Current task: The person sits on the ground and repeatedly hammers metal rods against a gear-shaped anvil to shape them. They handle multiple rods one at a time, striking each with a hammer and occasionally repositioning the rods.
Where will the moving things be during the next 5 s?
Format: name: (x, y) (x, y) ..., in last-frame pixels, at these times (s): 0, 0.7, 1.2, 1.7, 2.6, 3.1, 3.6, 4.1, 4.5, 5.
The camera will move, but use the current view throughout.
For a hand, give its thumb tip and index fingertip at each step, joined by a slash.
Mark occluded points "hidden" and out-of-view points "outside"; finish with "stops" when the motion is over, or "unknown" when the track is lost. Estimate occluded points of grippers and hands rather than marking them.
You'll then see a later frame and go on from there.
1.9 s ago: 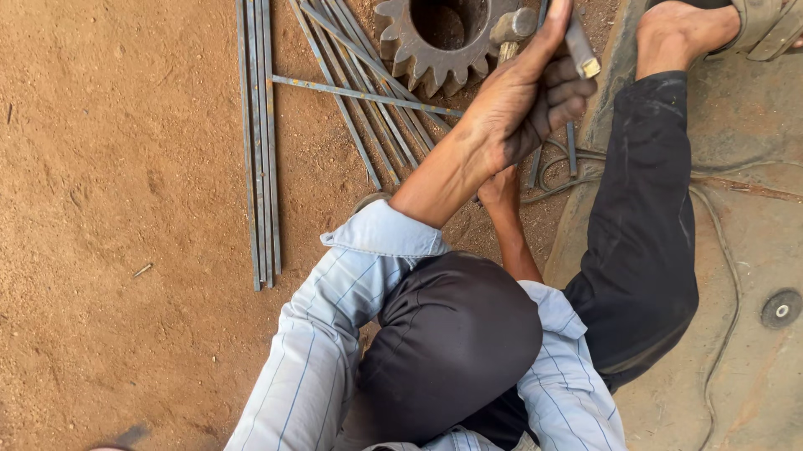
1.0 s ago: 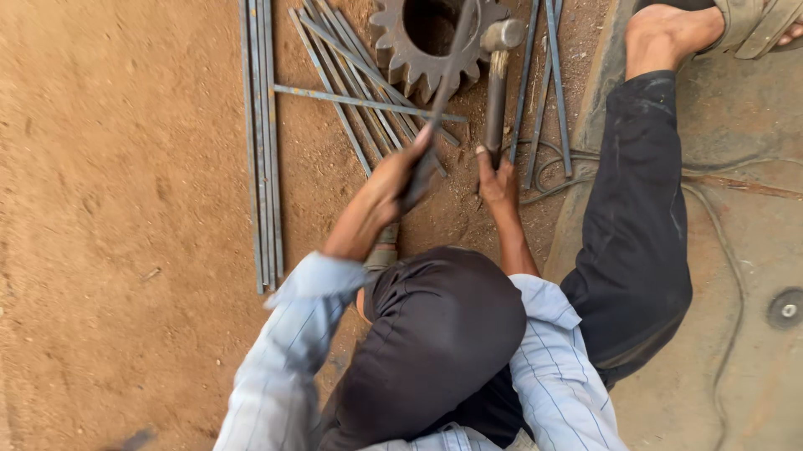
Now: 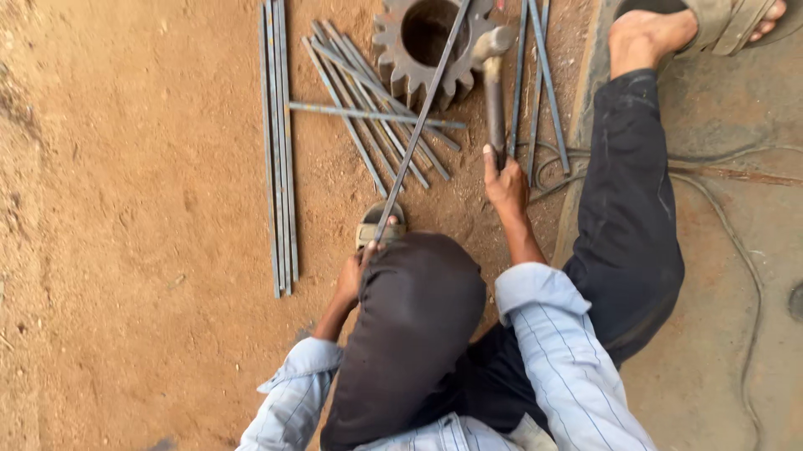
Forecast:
wooden-handled hammer: (493, 95) (481, 113) (478, 120) (482, 115) (480, 100) (478, 107) (477, 111) (492, 95) (516, 84) (486, 103)
long square metal rod: (424, 113) (507, 30) (518, 50) (433, 104) (432, 88) (514, 33) (515, 40) (438, 84) (442, 97) (440, 81)
left hand: (373, 242)/(379, 253) (487, 37)/(524, 33) (489, 48)/(520, 50) (418, 176)/(426, 199) (411, 170)/(419, 200) (490, 24)/(521, 29) (488, 30)/(522, 29) (419, 162)/(431, 183) (416, 185)/(423, 210) (432, 139)/(445, 149)
right hand: (487, 150)/(489, 168) (473, 167)/(480, 177) (473, 170)/(480, 179) (482, 160)/(471, 178) (474, 154)/(488, 167) (467, 161)/(479, 168) (466, 162)/(477, 166) (492, 149)/(483, 165) (498, 127)/(493, 130) (477, 156)/(491, 171)

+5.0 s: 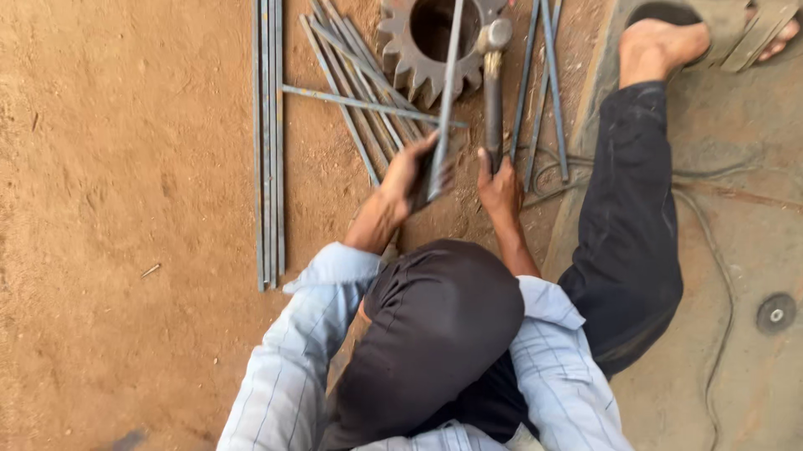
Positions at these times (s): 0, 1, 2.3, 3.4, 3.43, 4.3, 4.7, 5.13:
wooden-handled hammer: (494, 94) (495, 100) (483, 93) (503, 101) (502, 102) (507, 157) (506, 98) (586, 86)
long square metal rod: (450, 69) (473, 60) (422, 126) (531, 42) (531, 44) (527, 59) (426, 107) (421, 133)
left hand: (437, 131)/(449, 143) (463, 86)/(488, 109) (376, 225)/(378, 245) (504, 38)/(534, 49) (504, 38)/(534, 49) (508, 41)/(535, 57) (385, 211)/(385, 229) (352, 265)/(352, 281)
right hand: (481, 150)/(493, 165) (484, 148)/(490, 158) (479, 149)/(490, 162) (490, 153)/(500, 158) (491, 153)/(500, 159) (494, 154)/(499, 166) (495, 145)/(494, 163) (541, 149)/(532, 133)

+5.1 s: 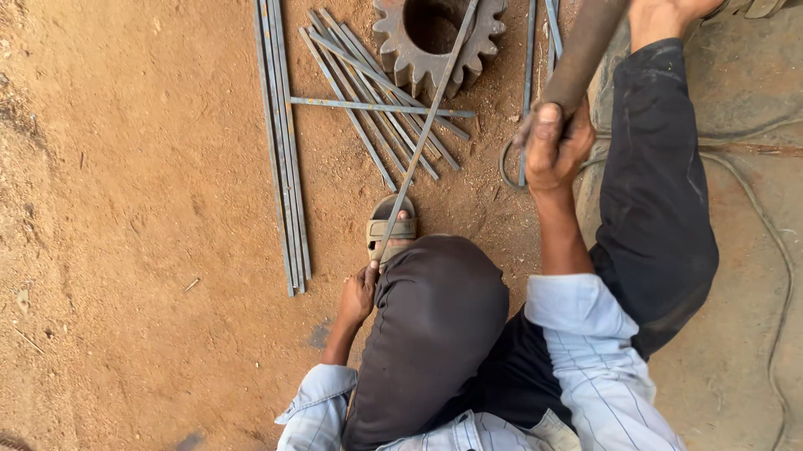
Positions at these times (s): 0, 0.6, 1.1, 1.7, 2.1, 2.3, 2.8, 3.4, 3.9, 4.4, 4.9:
wooden-handled hammer: (583, 50) (500, 57) (516, 82) (492, 42) (498, 45) (499, 45) (500, 50) (545, 50) (565, 47) (539, 50) (511, 52)
long square metal rod: (428, 125) (420, 128) (448, 57) outside (538, 1) (539, 2) (547, 16) (453, 68) (445, 76) (423, 118) (418, 133)
left hand: (373, 262)/(375, 278) (363, 270)/(366, 273) (422, 143)/(431, 166) (517, 6)/(565, 12) outside/(552, 25) outside/(552, 35) (519, 11)/(559, 34) (441, 136)/(435, 170) (419, 168)/(416, 197) (383, 226)/(376, 255) (366, 278)/(372, 293)
right hand: (544, 121)/(535, 107) (493, 114)/(500, 119) (506, 132)/(505, 153) (487, 149)/(504, 135) (489, 150)/(505, 139) (485, 149)/(502, 152) (487, 144)/(500, 148) (527, 130)/(517, 126) (539, 120)/(531, 116) (520, 109)/(513, 102) (496, 116)/(499, 105)

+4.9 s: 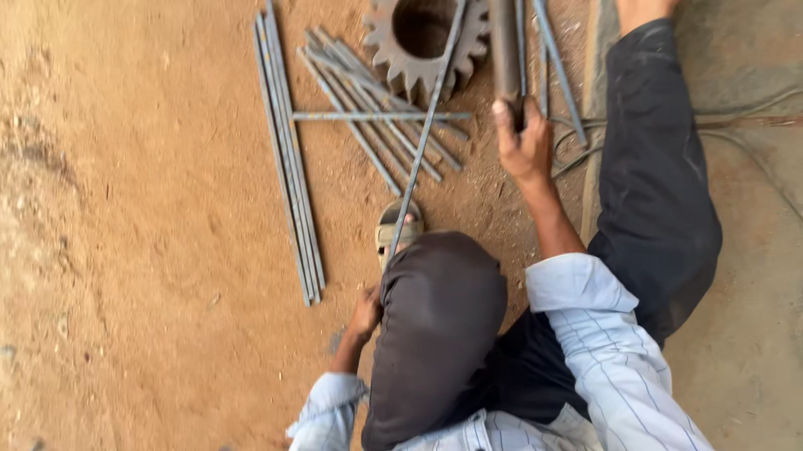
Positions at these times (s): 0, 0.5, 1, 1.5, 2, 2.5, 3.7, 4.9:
wooden-handled hammer: (504, 50) (495, 70) (498, 118) (505, 134) (506, 136) (502, 78) (504, 21) (492, 63)
long square metal rod: (423, 138) (424, 104) outside (505, 0) (503, 0) (438, 85) (425, 131) outside
left hand: (383, 284)/(390, 299) (390, 242)/(401, 255) (463, 10)/(505, 16) (480, 3)/(524, 12) outside (422, 173)/(434, 197) (385, 278)/(390, 274) (410, 101)/(399, 101)
right hand: (495, 114)/(498, 103) (491, 130)/(502, 142) (488, 141)/(507, 143) (490, 145)/(507, 145) (490, 145)/(506, 144) (499, 129)/(502, 149) (496, 96)/(500, 104) (490, 109)/(506, 131)

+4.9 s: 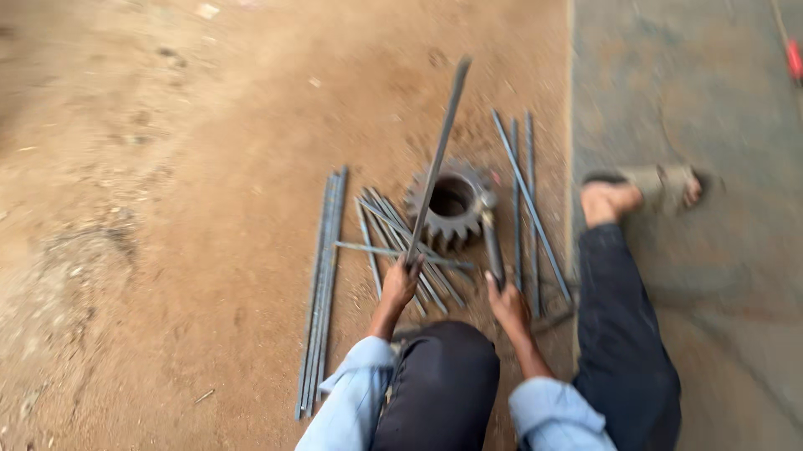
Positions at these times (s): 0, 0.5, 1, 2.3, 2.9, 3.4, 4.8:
wooden-handled hammer: (491, 241) (491, 248) (497, 276) (496, 251) (490, 230) (497, 202) (489, 251)
long square metal rod: (437, 163) (458, 217) (484, 178) (446, 244) (433, 290) (428, 288) (511, 220)
left hand: (427, 253)/(418, 253) (446, 259)/(460, 274) (482, 198)/(502, 192) (415, 333)/(423, 351) (385, 399)/(385, 428) (373, 407)/(379, 415) (385, 324)/(365, 326)
right hand: (487, 273)/(500, 294) (488, 280)/(496, 297) (489, 288)/(498, 301) (494, 286)/(494, 303) (492, 268)/(496, 277) (488, 228)/(504, 234) (488, 291)/(500, 302)

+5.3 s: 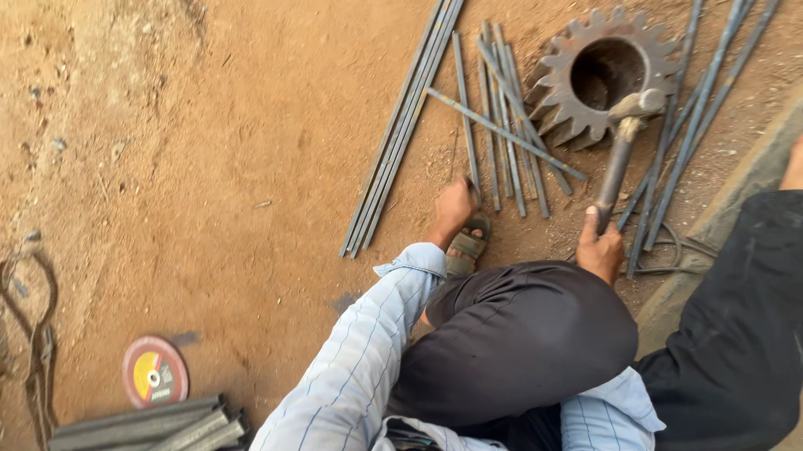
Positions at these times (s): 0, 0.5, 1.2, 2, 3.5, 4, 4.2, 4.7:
wooden-handled hammer: (619, 165) (616, 162) (588, 159) (597, 160) (586, 211) (632, 178) (758, 176) (716, 135)
long square metal rod: (399, 125) (399, 125) (403, 128) (501, 69) (737, 84) (621, 103) (613, 109) (576, 141)
left hand: (470, 184)/(466, 182) (359, 198)/(352, 192) (380, 199)/(360, 200) (427, 203)/(425, 203) (729, 66)/(740, 102) (570, 153)/(556, 186) (549, 162)/(528, 198) (477, 227)/(468, 245)
right hand: (591, 208)/(591, 227) (588, 206)/(592, 225) (565, 206)/(566, 220) (571, 202)/(576, 218) (568, 228)/(570, 240) (609, 216)/(585, 227) (696, 230)/(664, 219) (663, 196)/(647, 191)

